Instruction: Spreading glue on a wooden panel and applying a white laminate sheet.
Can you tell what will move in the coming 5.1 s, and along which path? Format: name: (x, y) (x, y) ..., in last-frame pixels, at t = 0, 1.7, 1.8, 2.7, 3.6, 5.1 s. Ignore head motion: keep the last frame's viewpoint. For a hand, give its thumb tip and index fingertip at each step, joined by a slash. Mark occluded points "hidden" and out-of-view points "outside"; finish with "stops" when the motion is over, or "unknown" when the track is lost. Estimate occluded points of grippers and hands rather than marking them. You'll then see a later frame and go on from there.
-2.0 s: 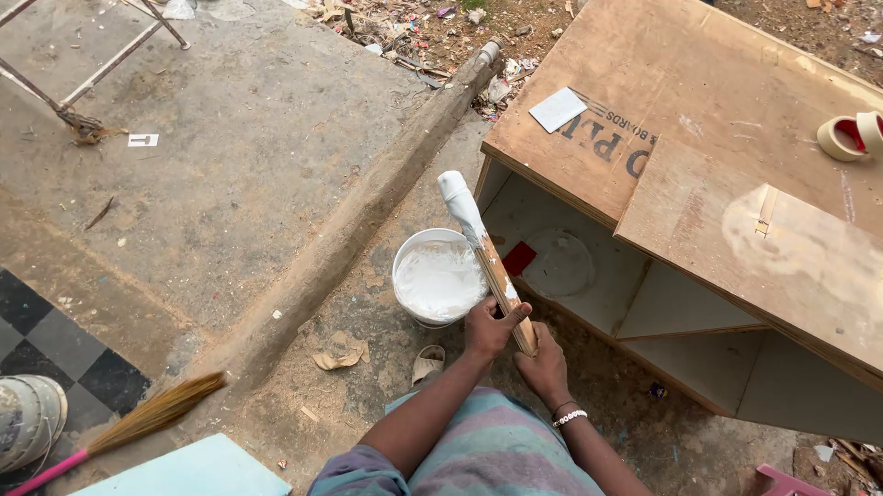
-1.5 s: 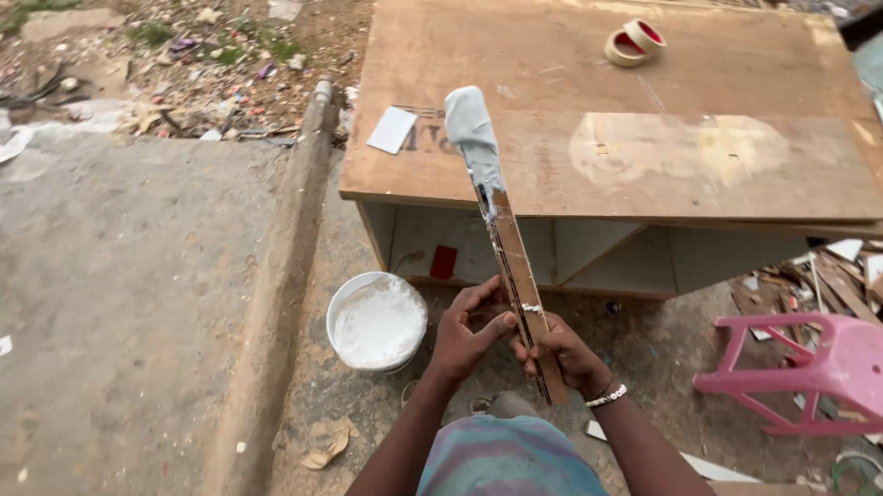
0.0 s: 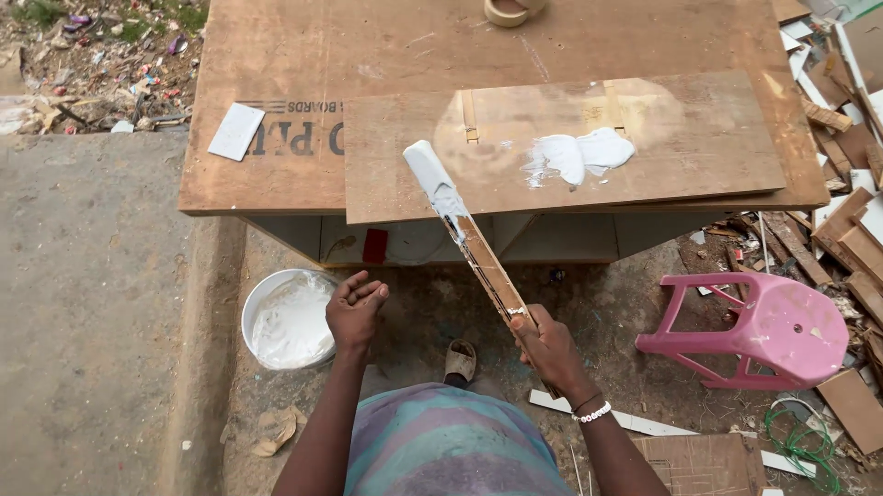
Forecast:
wooden stick with glue-coated tip: (483, 265) (242, 286) (263, 284) (264, 331) (495, 204) (401, 234)
left hand: (383, 288)/(369, 271) (266, 300)/(286, 283) (284, 291)/(296, 285) (280, 340)/(290, 332) (277, 339)/(261, 327) (299, 323)/(266, 304)

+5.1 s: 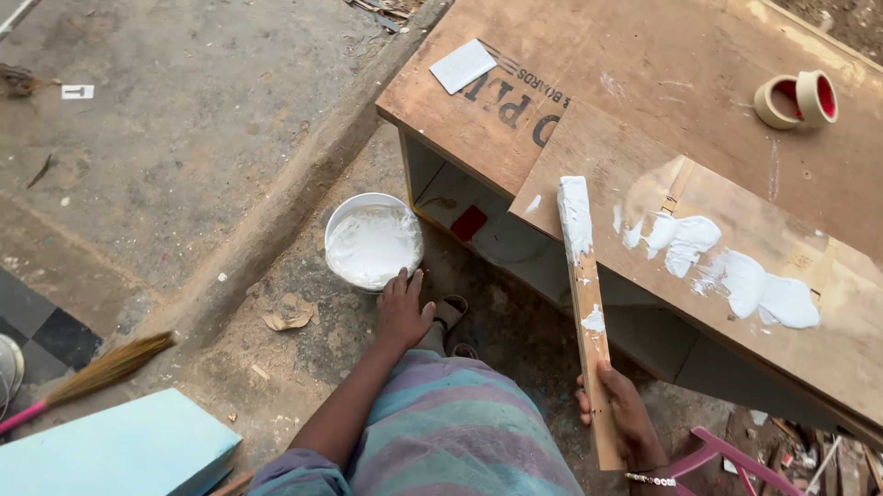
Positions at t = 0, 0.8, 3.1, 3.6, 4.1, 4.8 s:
wooden stick with glue-coated tip: (589, 317) (358, 261) (356, 224) stops
small white spreader card: (462, 65) (462, 65) hidden hidden (508, 8) (629, 314)
left hand: (435, 302)/(422, 266) (300, 395)/(280, 392) (422, 49)/(383, 57) (439, 39)/(440, 81) (455, 68)/(438, 88) (407, 236)/(402, 226)
right hand: (605, 362)/(580, 380) (400, 305)/(397, 270) unknown

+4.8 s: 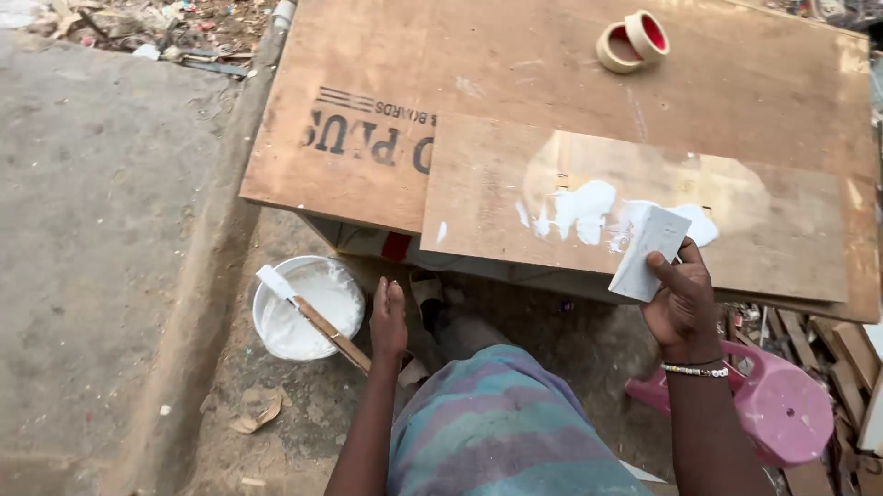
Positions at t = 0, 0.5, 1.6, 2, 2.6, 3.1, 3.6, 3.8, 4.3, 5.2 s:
small white spreader card: (648, 254) (776, 217) (770, 192) (530, 131) (698, 223) (760, 213) (560, 137) (449, 160) (677, 171) (725, 192)
left hand: (399, 285)/(384, 275) (421, 245)/(412, 237) (411, 215)/(412, 214) (434, 223)/(431, 218) (401, 211)/(389, 210) (389, 215)/(374, 216) (427, 236)/(414, 224) (412, 234)/(411, 225) (405, 232)/(415, 225) (409, 225)/(417, 223)
right hand: (659, 255)/(668, 225) (760, 227)/(778, 225) (756, 206)/(766, 204) (534, 156)/(539, 147) (703, 217)/(701, 221) (751, 230)/(752, 217) (556, 159)/(567, 147) (469, 180)/(468, 161) (666, 188)/(679, 182) (743, 196)/(731, 188)

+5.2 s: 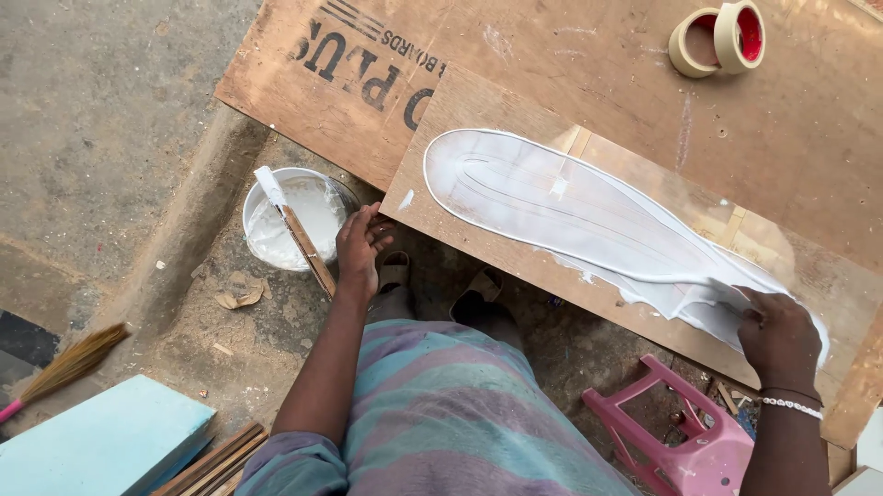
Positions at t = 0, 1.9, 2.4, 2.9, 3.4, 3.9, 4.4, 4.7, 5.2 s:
small white spreader card: (733, 296) hidden hidden (552, 204) (715, 245) (375, 183) (622, 191) (449, 138) (569, 159)
long rectangular plywood panel: (642, 241) (642, 241) (642, 241) (642, 241) (642, 241) (642, 241) (642, 241) (642, 241) (579, 203)
left hand: (365, 207)/(380, 202) (308, 216)/(320, 215) (377, 205)/(391, 205) (368, 173)/(383, 168) (323, 177)/(343, 166) (316, 160)/(347, 159) (322, 169)/(349, 162) (357, 198)/(381, 197) (335, 165)/(356, 168)

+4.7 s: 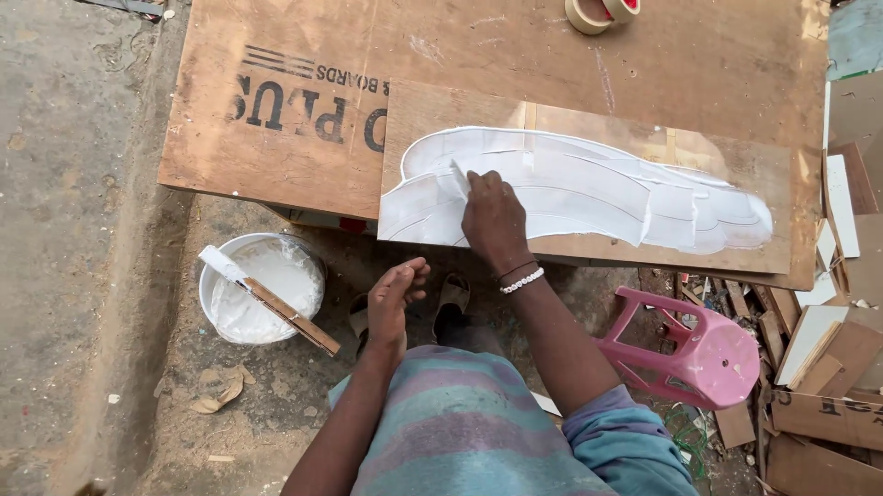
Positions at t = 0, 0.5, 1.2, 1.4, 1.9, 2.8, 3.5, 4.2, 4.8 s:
small white spreader card: (461, 180) (557, 160) (511, 174) (378, 172) (510, 134) (485, 120) (433, 187) (472, 149) (340, 154)
long rectangular plywood panel: (586, 186) (581, 191) (575, 216) (575, 220) (588, 208) (585, 218) (576, 218) (583, 214) (587, 211)
left hand: (401, 268)/(416, 258) (354, 249)/(371, 244) (350, 276)/(375, 291) (348, 274)/(372, 292) (351, 283)/(376, 294) (350, 284)/(372, 290) (347, 276)/(369, 287) (343, 278)/(367, 288) (337, 278)/(367, 284)
right hand: (485, 191)/(488, 171) (549, 181)/(557, 181) (500, 197)/(511, 191) (402, 199)/(408, 178) (503, 168)/(512, 161) (483, 158)/(492, 154) (454, 212)/(459, 191) (475, 174)/(481, 164) (362, 172)/(365, 158)

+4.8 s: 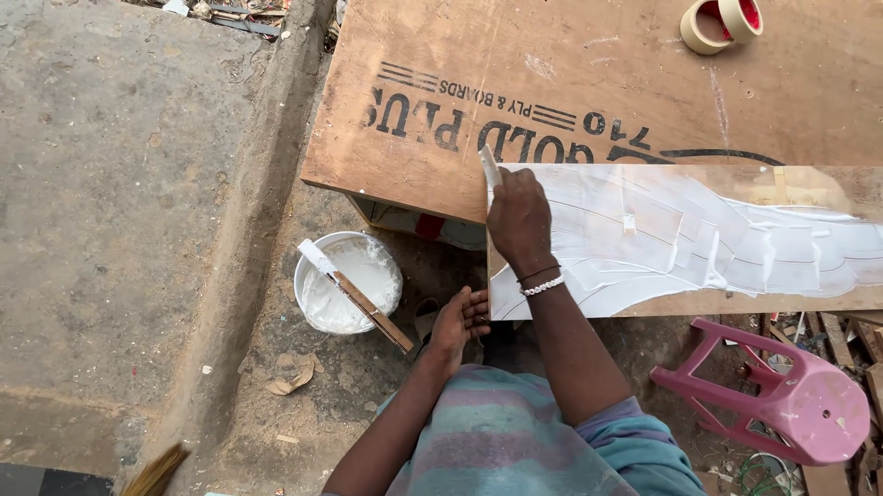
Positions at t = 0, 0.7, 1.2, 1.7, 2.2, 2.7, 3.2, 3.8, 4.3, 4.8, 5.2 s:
small white spreader card: (490, 169) (491, 196) (565, 176) (756, 224) (472, 226) (530, 191) (766, 225) (835, 197) (583, 170) (602, 227) (784, 260)
long rectangular plywood panel: (704, 241) (706, 236) (703, 227) (693, 231) (696, 229) (679, 218) (723, 219) stops
left hand: (465, 288)/(488, 296) (454, 286)/(479, 290) (463, 289)/(486, 293) (460, 285)/(488, 286) (423, 274)/(467, 263) (439, 275)/(472, 266) (442, 268)/(481, 258) (459, 334)/(475, 306) (464, 313)/(482, 297) (438, 269)/(461, 257) (453, 284)/(454, 272)
right hand: (511, 188)/(513, 174) (519, 216)/(520, 200) (567, 209)/(571, 202) (732, 241)/(743, 236) (508, 244)/(501, 224) (536, 220)/(543, 211) (745, 244)/(758, 240) (832, 225)/(832, 216) (591, 198)/(595, 190) (623, 210)/(606, 211) (782, 247)/(780, 248)

